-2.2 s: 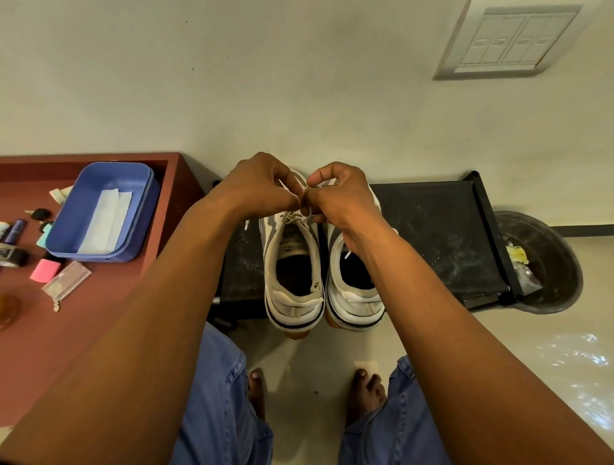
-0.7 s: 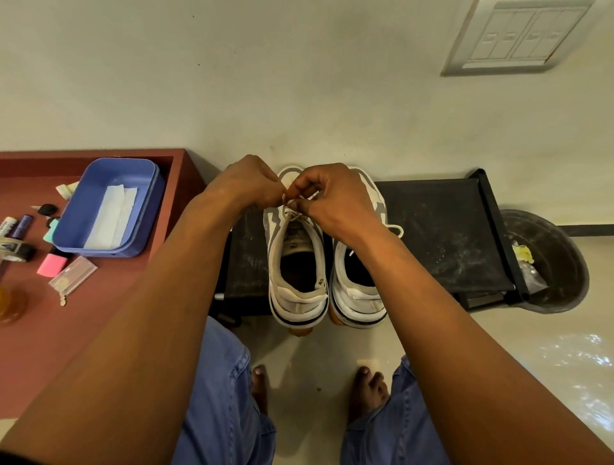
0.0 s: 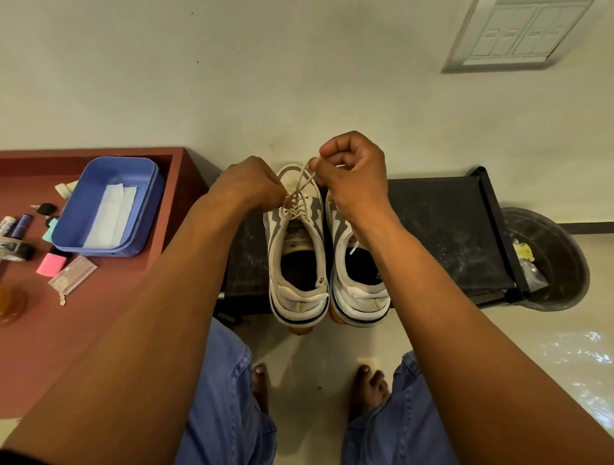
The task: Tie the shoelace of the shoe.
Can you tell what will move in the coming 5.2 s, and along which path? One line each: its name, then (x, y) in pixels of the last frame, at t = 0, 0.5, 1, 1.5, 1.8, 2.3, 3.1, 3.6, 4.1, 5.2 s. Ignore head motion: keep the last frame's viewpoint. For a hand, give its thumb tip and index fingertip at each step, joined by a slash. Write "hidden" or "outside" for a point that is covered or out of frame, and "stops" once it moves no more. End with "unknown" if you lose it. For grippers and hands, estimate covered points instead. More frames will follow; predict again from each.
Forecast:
white shoelace: (300, 188) (301, 196) (296, 200) (297, 213) (295, 215) (296, 218) (297, 216) (298, 212) (298, 193) (296, 199)
left hand: (290, 198)/(287, 193) (288, 201)/(283, 195) (282, 201)/(283, 200) (275, 213)/(264, 216) (262, 218)/(255, 220) (258, 223)/(248, 222) (281, 215)/(278, 211) (287, 211)/(278, 218) (298, 178)/(293, 184) (289, 202)/(295, 191)
right hand: (314, 162)/(323, 154) (336, 180)/(331, 167) (316, 196)/(308, 196) (327, 204)/(324, 209) (341, 201)/(336, 208) (344, 204)/(350, 202) (318, 209)/(320, 209) (312, 201)/(328, 209) (303, 183)/(307, 191) (293, 198)/(300, 181)

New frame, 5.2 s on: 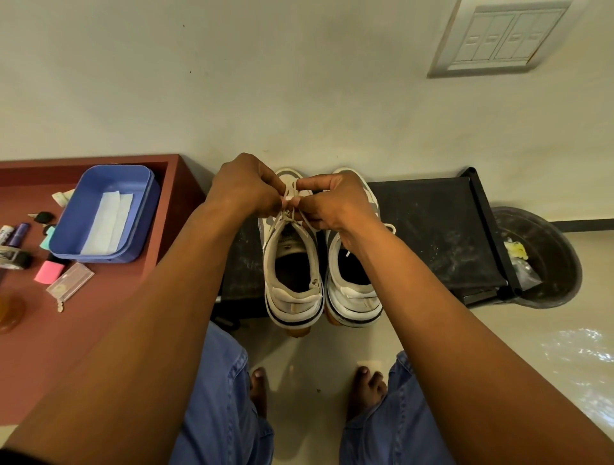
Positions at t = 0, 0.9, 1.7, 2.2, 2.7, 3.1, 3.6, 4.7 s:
left hand: (283, 205)/(289, 194) (294, 209)/(288, 190) (287, 208)/(289, 187) (285, 210)/(288, 187) (285, 212)/(280, 172) (286, 213)/(287, 163) (280, 201)/(282, 182) (290, 215)/(288, 206)
right hand: (287, 201)/(294, 185) (284, 211)/(289, 186) (289, 210)/(291, 185) (285, 208)/(296, 189) (287, 206)/(288, 206) (283, 206)/(288, 209) (291, 203)/(292, 204) (290, 210)/(295, 205)

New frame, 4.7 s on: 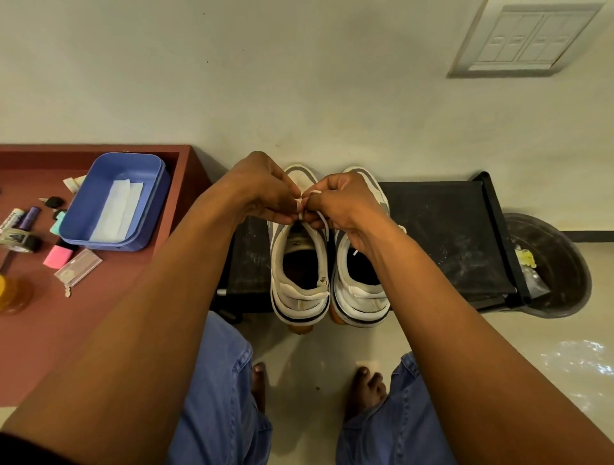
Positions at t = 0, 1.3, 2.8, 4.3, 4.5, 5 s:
white shoelace: (301, 203) (311, 205) (299, 202) (296, 213) stops
left hand: (301, 212)/(299, 202) (312, 204)/(311, 195) (291, 211)/(297, 210) (275, 215)/(279, 217) (270, 219)/(274, 220) (267, 225)/(268, 227)
right hand: (301, 207)/(306, 202) (315, 205)/(311, 197) (307, 202)/(307, 197) (323, 220)/(317, 215) (326, 218)/(322, 218) (331, 215)/(329, 218)

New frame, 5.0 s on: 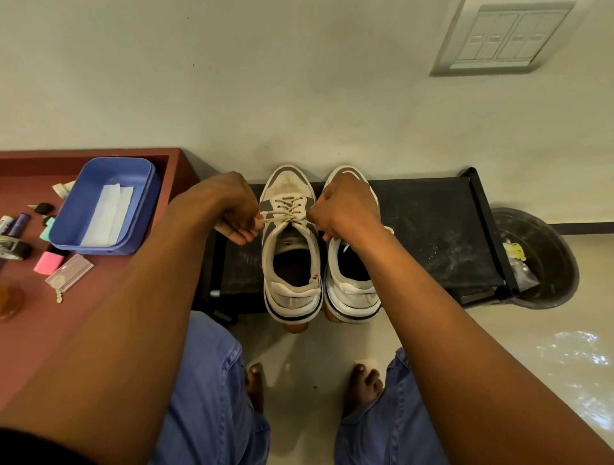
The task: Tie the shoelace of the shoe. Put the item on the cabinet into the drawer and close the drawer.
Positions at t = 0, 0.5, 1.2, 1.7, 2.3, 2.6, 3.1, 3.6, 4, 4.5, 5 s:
white and grey left sneaker: (291, 245) (291, 245) (291, 240) (313, 236) (328, 236) (328, 236) (321, 245) stops
white and grey right sneaker: (349, 250) (349, 250) (352, 234) (377, 235) (392, 237) (395, 241) (376, 283) stops
white shoelace: (287, 217) (294, 206) (330, 202) stops
left hand: (257, 225)/(258, 227) (268, 208)/(267, 198) (312, 304)/(305, 294) (321, 307)/(320, 298) (345, 303)/(346, 301) (357, 306)/(344, 296) (249, 288)/(240, 272) (70, 351)/(71, 323) outside (26, 442)/(35, 411) (39, 439)/(43, 405)
right hand: (320, 214)/(319, 216) (317, 206)/(318, 201) (356, 295)/(356, 280) (372, 283)/(367, 274) (394, 286)/(396, 271) (387, 289)/(389, 266) (274, 280)/(280, 248) (44, 323)/(61, 287) outside outside outside

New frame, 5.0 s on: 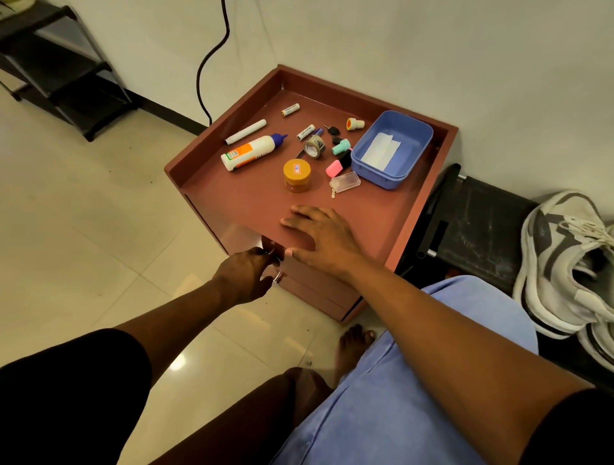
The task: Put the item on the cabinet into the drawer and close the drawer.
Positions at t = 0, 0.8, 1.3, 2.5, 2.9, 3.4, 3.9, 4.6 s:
red-brown drawer: (267, 257) (264, 258) (257, 263) (252, 284) stops
small orange-lidded jar: (297, 174) (297, 174) (297, 174) (297, 174) (297, 174) (297, 174) (301, 171) (273, 214)
small clear plastic case: (345, 181) (345, 181) (345, 181) (345, 181) (345, 181) (345, 181) (336, 185) (324, 204)
left hand: (272, 278)/(278, 259) (276, 270)/(279, 257) (251, 294)/(260, 285) (255, 310)/(248, 310) (257, 307)/(246, 309) (287, 215)/(286, 208) (311, 179)/(296, 152) (282, 229)/(271, 194)
right hand: (289, 249)/(284, 216) (289, 249)/(285, 216) (288, 249)/(283, 217) (296, 252)/(291, 219) (296, 252)/(291, 219) (340, 195)/(338, 169) (343, 193)/(340, 167) (326, 213)/(329, 195)

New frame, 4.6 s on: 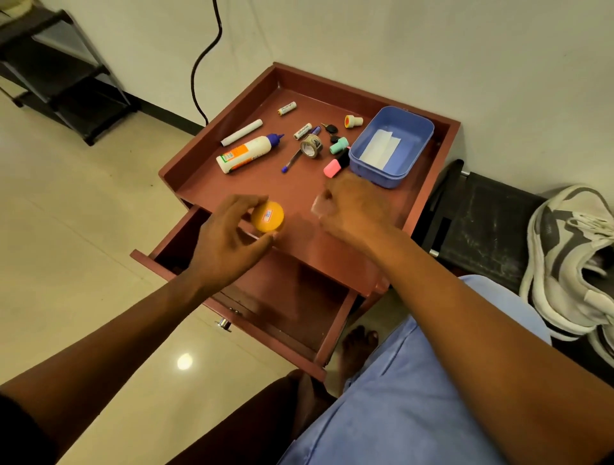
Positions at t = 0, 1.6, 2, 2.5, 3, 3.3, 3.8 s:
small orange-lidded jar: (268, 218) (282, 314) stops
small clear plastic case: (320, 205) (308, 335) stops
pink and black highlighter: (337, 165) (337, 165) (337, 165) (337, 165) (338, 162) (338, 163) (268, 215)
small silver key: (331, 190) (331, 190) (331, 190) (331, 190) (337, 188) (335, 186) (319, 239)
left hand: (277, 233)/(265, 197) (278, 319)/(289, 297) (274, 278)/(284, 277) (311, 179)/(307, 173) (335, 166)/(327, 170) (331, 171)/(325, 171) (253, 227)/(251, 224)
right hand: (323, 215)/(326, 196) (310, 329)/(303, 319) (285, 294)/(292, 295) (329, 185)/(341, 184) (333, 184)/(339, 182) (331, 190)/(336, 192) (319, 240)/(324, 244)

